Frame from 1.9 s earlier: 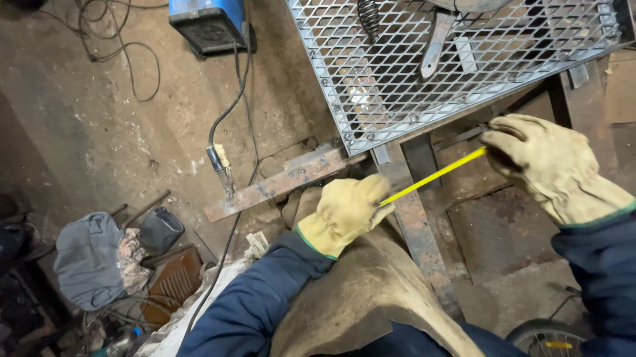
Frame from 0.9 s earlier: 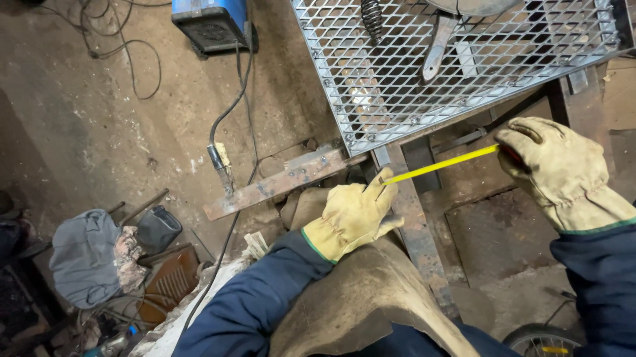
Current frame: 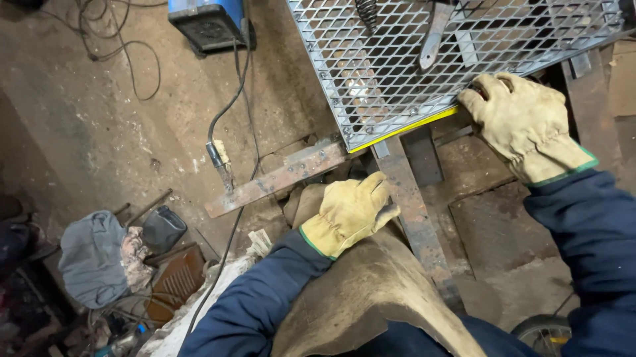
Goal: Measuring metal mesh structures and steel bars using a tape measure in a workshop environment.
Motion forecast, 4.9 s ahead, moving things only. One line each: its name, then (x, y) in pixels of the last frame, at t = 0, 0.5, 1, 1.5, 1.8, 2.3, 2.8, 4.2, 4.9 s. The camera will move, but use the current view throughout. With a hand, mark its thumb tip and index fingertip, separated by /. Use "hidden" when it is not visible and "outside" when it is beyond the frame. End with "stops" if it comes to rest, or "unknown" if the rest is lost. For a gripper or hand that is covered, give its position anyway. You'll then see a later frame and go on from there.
red tape measure with yellow blade: (477, 97) (476, 96) (472, 112) (421, 196) (377, 226) (361, 205) (454, 139) (433, 121) (368, 111)
left hand: (397, 211)/(386, 190) (394, 205)/(382, 186) (394, 210)/(383, 199) (410, 248)/(410, 173) (392, 252)/(404, 191) (365, 221)/(373, 179) (464, 157)/(458, 116) (439, 100)/(435, 98) (360, 102)/(359, 96)
right hand: (475, 107)/(468, 94) (472, 105)/(465, 92) (477, 119)/(459, 102) (406, 195)/(410, 181) (385, 209)/(388, 199) (449, 192)/(458, 185) (579, 109)/(633, 81) (590, 76)/(618, 60) (606, 76)/outside

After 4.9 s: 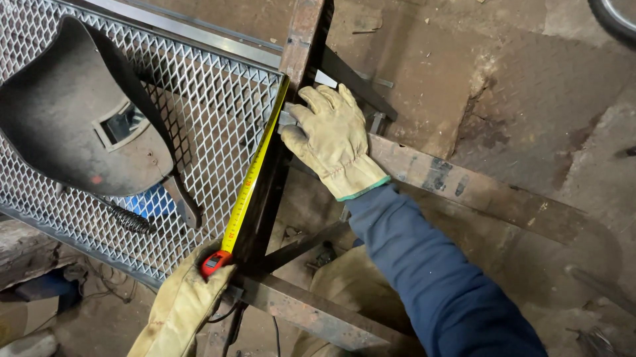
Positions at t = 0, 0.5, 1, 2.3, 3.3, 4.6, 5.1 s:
red tape measure with yellow blade: (216, 263) (229, 262) (218, 269) (224, 266) (212, 282) (240, 257) (240, 257)
left hand: (193, 273)/(202, 258) (196, 257)/(200, 241) (216, 265)/(215, 249) (244, 267)/(224, 244) (232, 282)/(204, 253) (257, 260)/(234, 240) (249, 259)/(227, 235)
right hand: (286, 136)/(289, 107) (287, 133)/(290, 108) (281, 131)/(284, 110) (279, 129)/(287, 108) (277, 138)/(289, 106) (288, 144)/(302, 112) (287, 146)/(301, 112)

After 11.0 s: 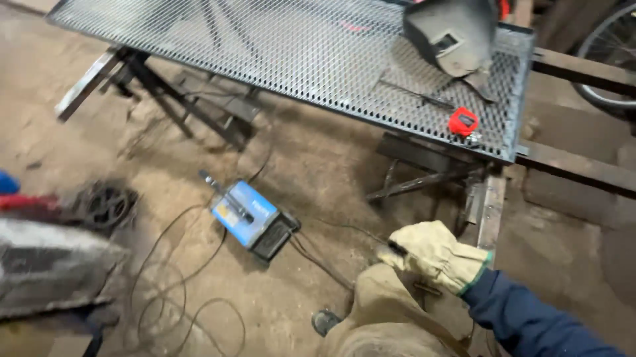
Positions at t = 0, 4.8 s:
red tape measure with yellow blade: (463, 122) outside

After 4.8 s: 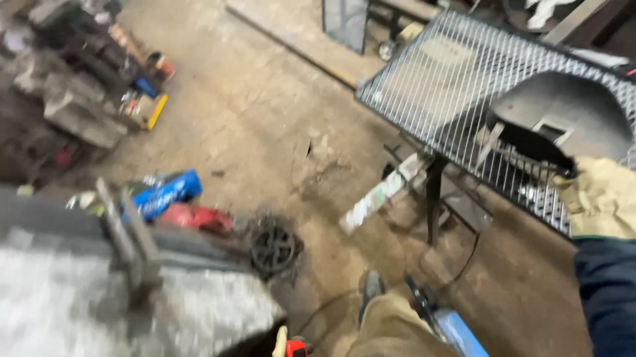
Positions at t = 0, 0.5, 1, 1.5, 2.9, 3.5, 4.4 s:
red tape measure with yellow blade: (295, 348) (301, 216) (289, 142) (313, 77) (340, 22) (330, 32) (387, 15)
dark handheld welding mask: hidden (552, 95) (515, 80) (515, 80) (515, 80) (515, 80) hidden
chipping hammer with spring handle: hidden (519, 152) (447, 136) (436, 91) (442, 92) stops
left hand: (281, 309)/(300, 321) (295, 192)/(309, 208) (292, 131)/(299, 143) (316, 74)/(327, 82) (324, 19)/(354, 31) (330, 14)/(343, 21) (380, 14)/(387, 22)

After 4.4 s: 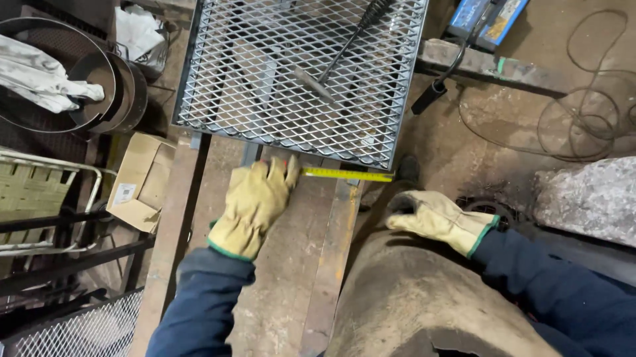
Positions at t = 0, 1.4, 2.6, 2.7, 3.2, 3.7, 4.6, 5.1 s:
red tape measure with yellow blade: (280, 165) (273, 151) stops
left hand: (280, 180)/(292, 158) (277, 168)/(295, 141) (277, 167)/(292, 142) (279, 167)/(294, 142) (276, 168)/(294, 141) (278, 170)/(293, 144) (282, 169)/(295, 144) (285, 172)/(297, 146)
right hand: (395, 221)/(393, 210) (360, 193)/(348, 174) (360, 196)/(350, 174) (361, 201)/(350, 177) (361, 198)/(355, 176) (361, 196)/(353, 176) (358, 195)/(358, 185) (362, 210)/(354, 188)

